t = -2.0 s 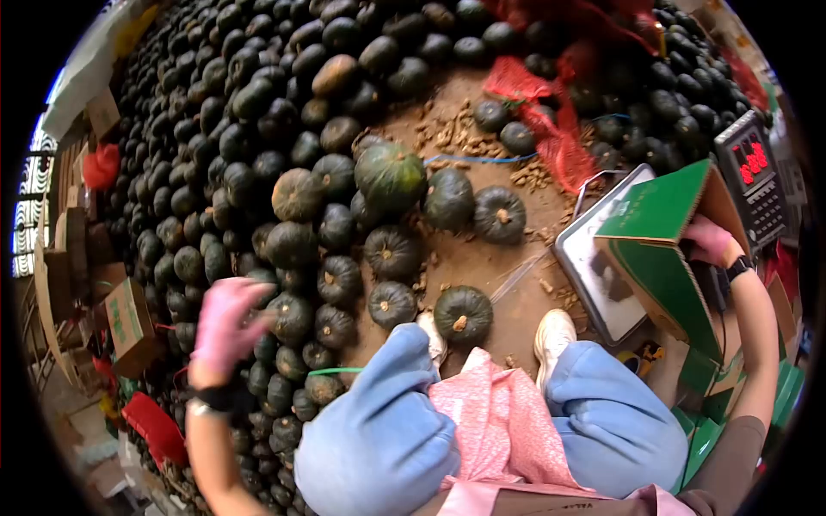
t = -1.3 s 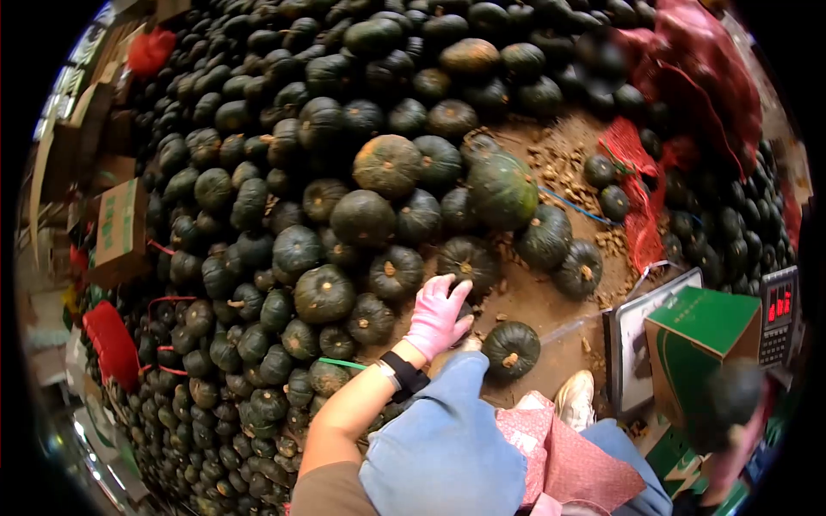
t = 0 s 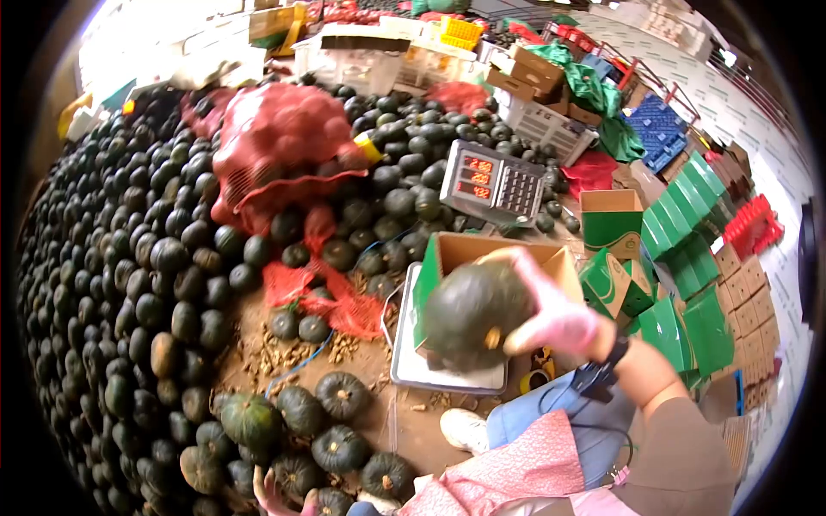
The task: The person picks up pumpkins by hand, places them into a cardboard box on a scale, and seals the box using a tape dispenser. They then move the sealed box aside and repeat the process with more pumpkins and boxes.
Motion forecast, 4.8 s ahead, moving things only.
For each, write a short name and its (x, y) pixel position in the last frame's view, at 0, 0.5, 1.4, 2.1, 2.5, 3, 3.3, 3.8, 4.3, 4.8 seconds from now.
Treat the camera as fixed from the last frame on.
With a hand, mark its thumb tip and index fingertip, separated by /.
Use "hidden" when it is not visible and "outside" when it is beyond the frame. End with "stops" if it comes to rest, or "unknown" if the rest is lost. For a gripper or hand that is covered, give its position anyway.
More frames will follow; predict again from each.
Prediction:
green and brown cardboard box: (501, 290) (501, 290) (501, 290) (501, 290) (501, 290) (501, 290) (483, 308) (479, 309) (477, 314) (471, 310)
large olive-green pumpkin: (475, 315) (382, 403) (300, 466) (297, 459) stops
dark gray-green pumpkin: (244, 475) (244, 475) (244, 473) (459, 324) (500, 303) (509, 304) (509, 304) (509, 304) hidden hidden

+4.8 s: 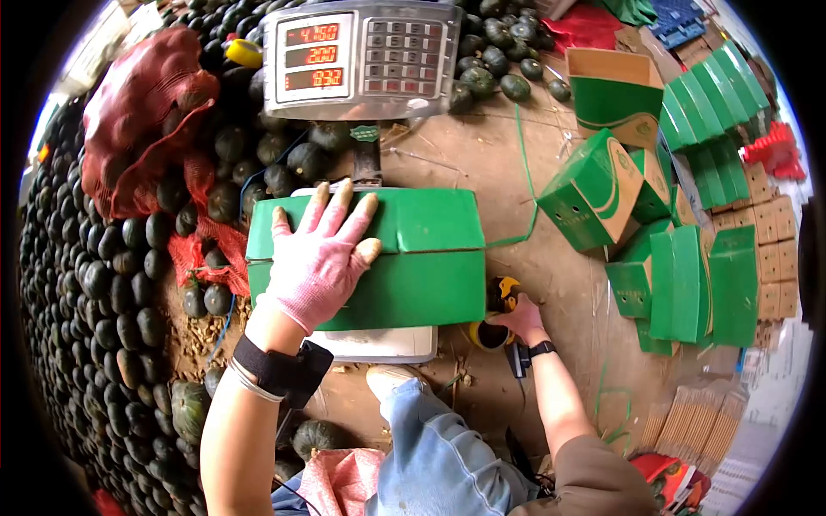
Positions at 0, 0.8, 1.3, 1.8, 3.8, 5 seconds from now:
green and brown cardboard box: (368, 258) (368, 260) (353, 266) (376, 257) (303, 290) (302, 260)
yellow tape dispenser: (494, 316) (403, 266) (309, 296) (287, 283) (450, 287) (431, 343)
left hand: (372, 242)/(367, 194) (355, 248)/(338, 199) (233, 262)/(250, 273) (264, 270)/(221, 258) (208, 328)/(208, 312) (352, 349)/(285, 317)
right hand: (492, 321)/(516, 298) (470, 265)/(438, 251) (403, 275)/(325, 268) (361, 264)/(295, 261) (446, 307)/(441, 266) (430, 351)/(422, 305)

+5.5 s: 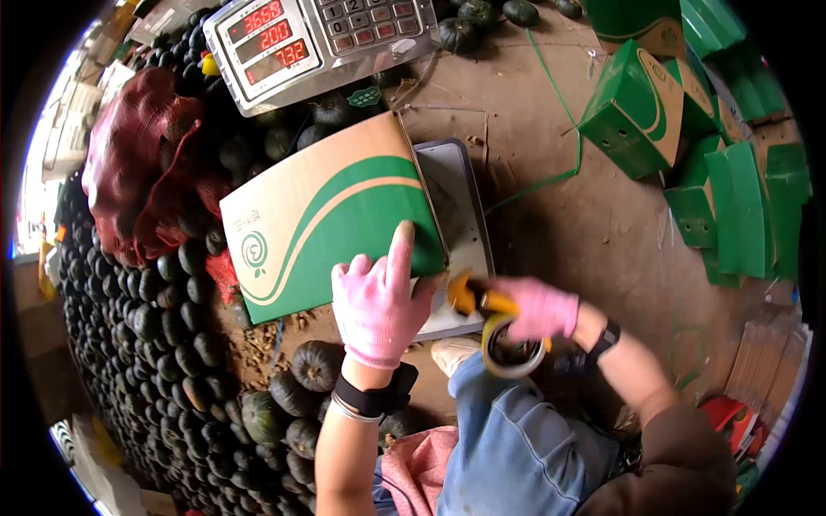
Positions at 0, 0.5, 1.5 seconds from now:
green and brown cardboard box: (333, 219) (316, 220) (316, 332)
yellow tape dispenser: (497, 320) (387, 327) (323, 374)
left hand: (432, 272)/(406, 219) (407, 153)/(332, 120) (321, 387)/(284, 382)
right hand: (499, 329)/(459, 278) (399, 324)/(372, 307) (374, 378)/(307, 370)

